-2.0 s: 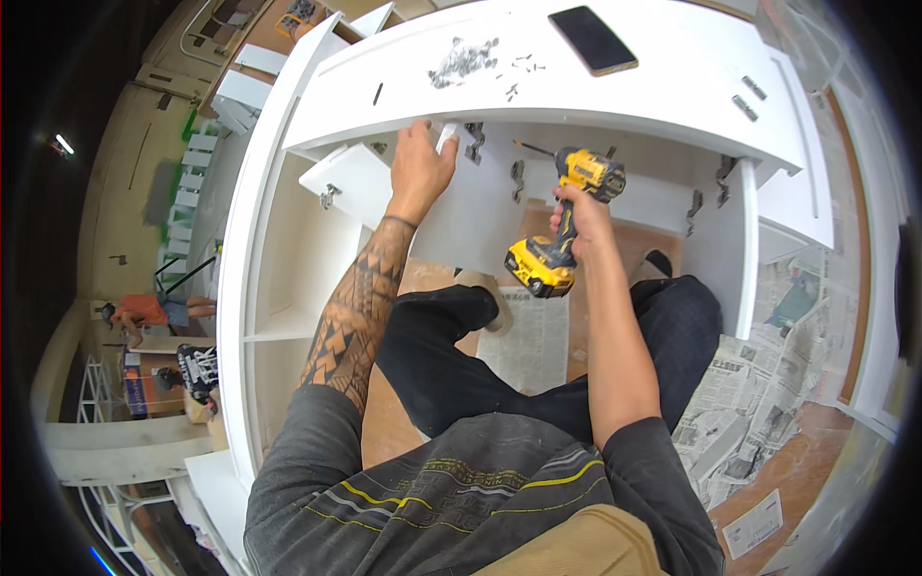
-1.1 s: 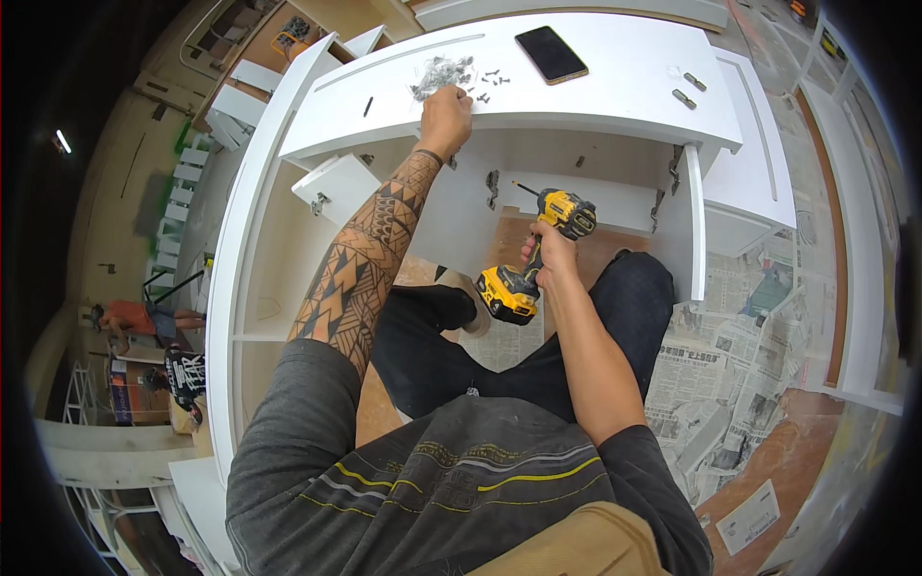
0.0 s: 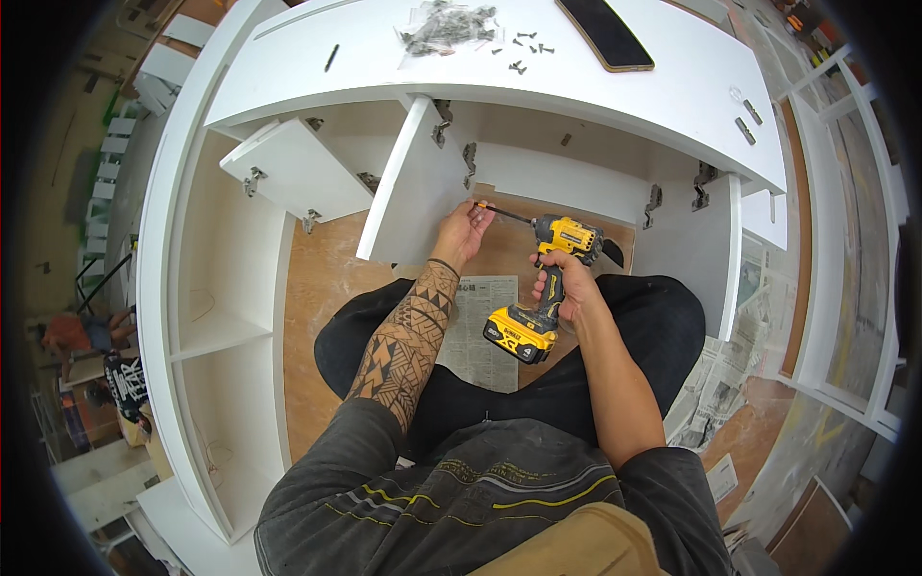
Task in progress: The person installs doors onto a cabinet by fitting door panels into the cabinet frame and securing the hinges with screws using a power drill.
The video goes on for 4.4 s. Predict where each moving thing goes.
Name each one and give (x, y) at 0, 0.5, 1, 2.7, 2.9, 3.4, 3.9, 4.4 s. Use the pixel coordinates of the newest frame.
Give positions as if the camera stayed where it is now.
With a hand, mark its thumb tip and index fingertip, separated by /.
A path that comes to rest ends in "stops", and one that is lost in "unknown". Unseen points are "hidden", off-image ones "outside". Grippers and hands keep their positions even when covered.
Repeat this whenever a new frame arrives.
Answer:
yellow and black cordless drill: (552, 281) (549, 285) (545, 295) (574, 433) (592, 443) (618, 471) (605, 473) (606, 469)
left hand: (468, 197)/(473, 199) (481, 191)/(489, 194) (457, 151)/(467, 152) (602, 230)/(630, 256) (621, 240)/(649, 261) (655, 264)/(675, 272) (651, 273)/(666, 278) (661, 268)/(672, 271)
right hand: (544, 257)/(536, 258) (544, 258)/(537, 258) (528, 301)/(542, 278) (521, 487)/(522, 488) (524, 483)/(524, 484) (568, 497)/(568, 498) (601, 480)/(602, 480) (643, 435)/(658, 417)

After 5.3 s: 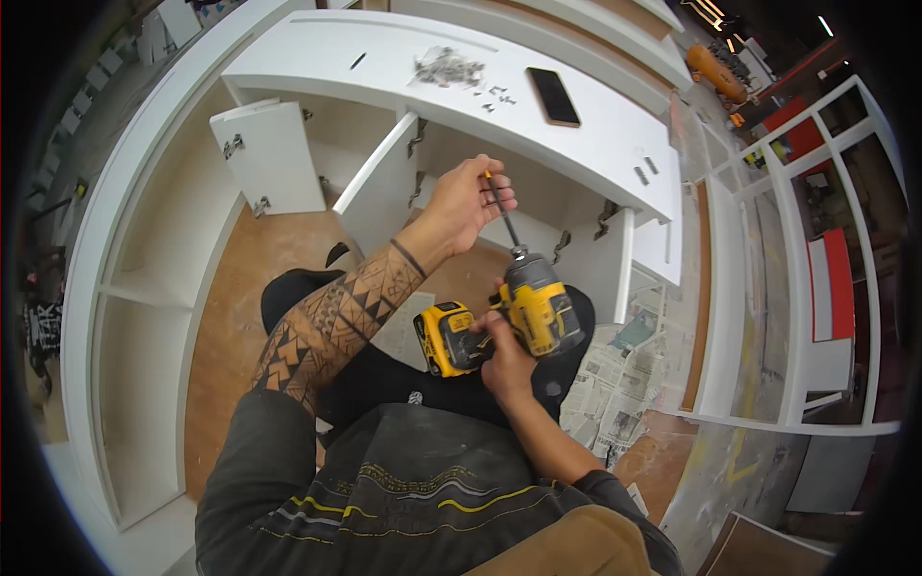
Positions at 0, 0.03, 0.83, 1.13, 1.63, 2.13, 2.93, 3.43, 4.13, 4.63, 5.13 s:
yellow and black cordless drill: (507, 320) (502, 315) (472, 223) (485, 222) (486, 214) (483, 212) (481, 209) stops
small metal screw: (486, 171) (483, 174) (441, 169) (433, 186) (421, 185) (414, 188) hidden hidden hidden hidden hidden
left hand: (483, 156)/(492, 166) (481, 161)/(490, 173) (318, 231)/(321, 218) (334, 289)/(323, 268) (365, 278)/(346, 276) (360, 271)/(340, 273) (364, 270)/(347, 270) stops
right hand: (485, 318)/(489, 298) (488, 312)/(491, 292) (476, 230)/(468, 226) (477, 234)/(466, 232) (469, 235)/(458, 234) stops

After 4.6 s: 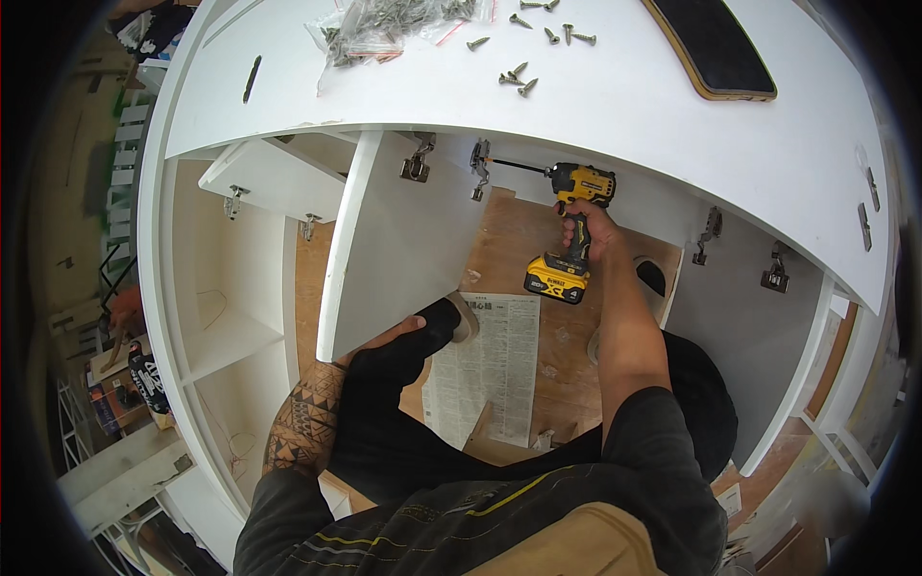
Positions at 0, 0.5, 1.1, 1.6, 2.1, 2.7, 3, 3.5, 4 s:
yellow and black cordless drill: (576, 228) (573, 227) (567, 227) (561, 264) (537, 299) (528, 297) stops
left hand: (423, 322)/(408, 304) (425, 321)/(410, 301) (420, 313)/(412, 287) (364, 270)/(349, 238) (345, 257)/(333, 230) (331, 262)/(327, 235) (322, 264)/(319, 236) (322, 265)/(320, 242) (326, 270)/(319, 243)
right hand: (566, 206)/(557, 209) (564, 206)/(558, 209) (560, 206)/(549, 207) (550, 261)/(567, 250) (540, 308)/(545, 292) (523, 207)/(524, 192) (516, 206)/(513, 200) (501, 218)/(504, 214) (502, 216)/(501, 217)

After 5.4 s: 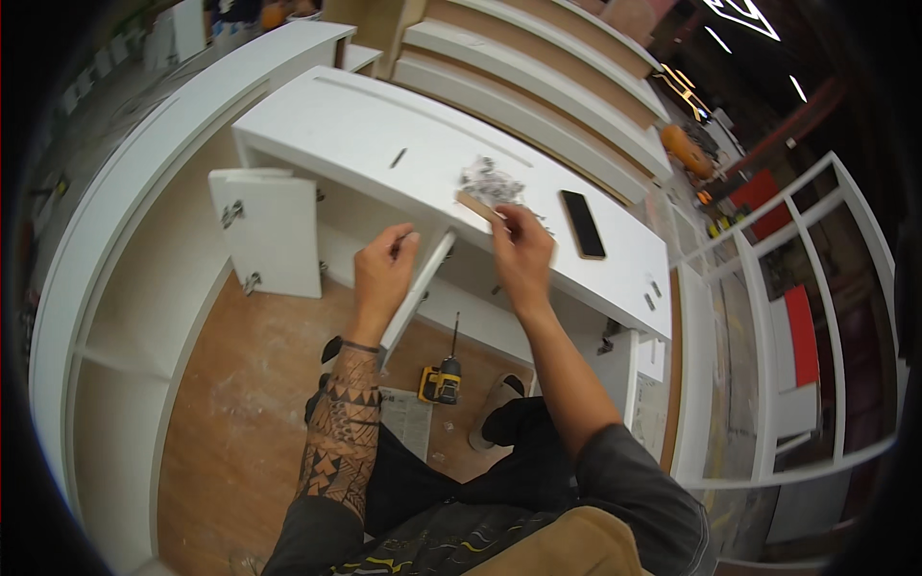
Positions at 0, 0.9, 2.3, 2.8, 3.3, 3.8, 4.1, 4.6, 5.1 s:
yellow and black cordless drill: (442, 380) (441, 381) (516, 389) (515, 369) (498, 337) (487, 339) (479, 347) (484, 345) (492, 343)
small wooden shim: (477, 206) (439, 175) stops
left hand: (419, 236)/(414, 228) (413, 232)/(411, 224) (530, 331)/(529, 355) (535, 375)/(511, 365) (522, 375)/(507, 363) (523, 377)/(511, 363) (521, 384)/(510, 370) (527, 381)/(519, 365) (528, 375)/(525, 357)
right hand: (500, 220)/(503, 212) (423, 402)/(453, 399) (510, 380)/(510, 367) (506, 353)/(498, 357) (487, 328)/(480, 331) (477, 332)/(471, 335) (471, 336)/(463, 338) (476, 338)/(467, 340) (481, 339)/(473, 341)

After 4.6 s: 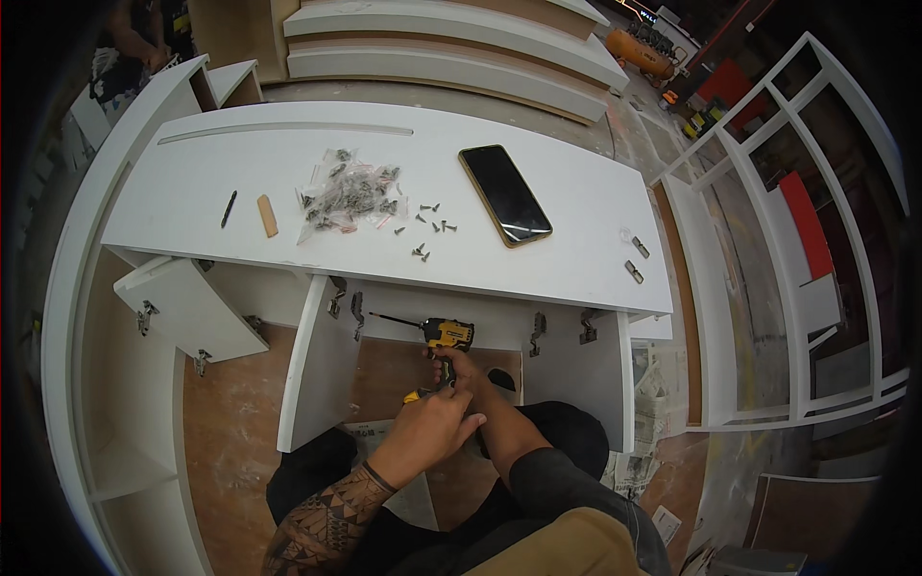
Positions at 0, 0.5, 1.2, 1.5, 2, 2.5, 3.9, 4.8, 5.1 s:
left hand: (481, 421)/(470, 399) (480, 415)/(473, 389) (480, 413)/(471, 390) (479, 412)/(469, 390) (478, 414)/(462, 398) (481, 413)/(466, 397) (483, 416)/(466, 399) (473, 423)/(456, 408) (470, 422)/(453, 409)

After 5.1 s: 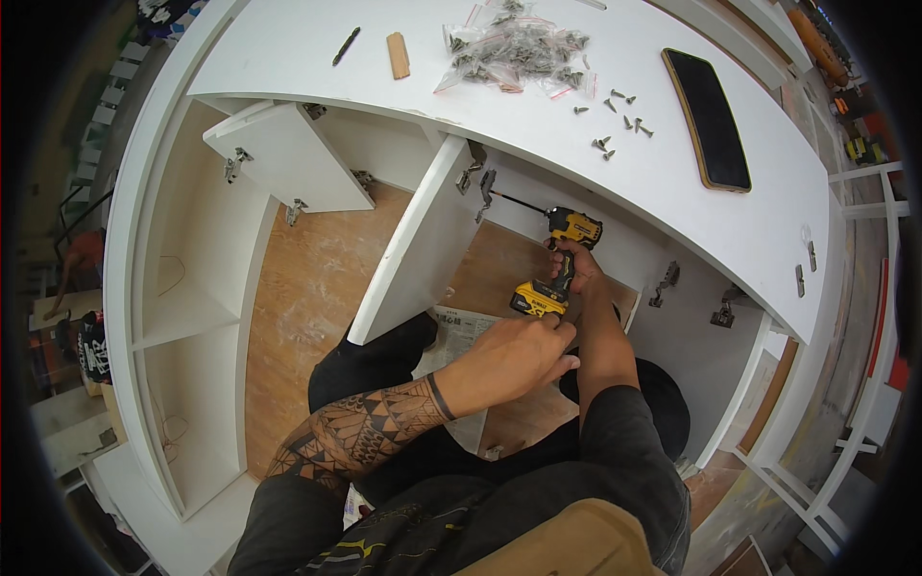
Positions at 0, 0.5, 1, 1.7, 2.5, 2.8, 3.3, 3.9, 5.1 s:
yellow and black cordless drill: (562, 261) (598, 251) (607, 272) (577, 285) (596, 281) (596, 280) (600, 263) stops
left hand: (573, 363)/(561, 339) (580, 344)/(571, 315) (563, 332)/(541, 295) (534, 384)/(545, 306) (532, 362)/(559, 313) (531, 363)/(559, 312) (531, 337)/(565, 290) stops
right hand: (556, 241)/(549, 244) (586, 240)/(574, 238) (597, 239)/(585, 242) (573, 252)/(560, 256) (591, 252)/(571, 255) (597, 250)/(575, 251) (601, 227)/(578, 227) stops

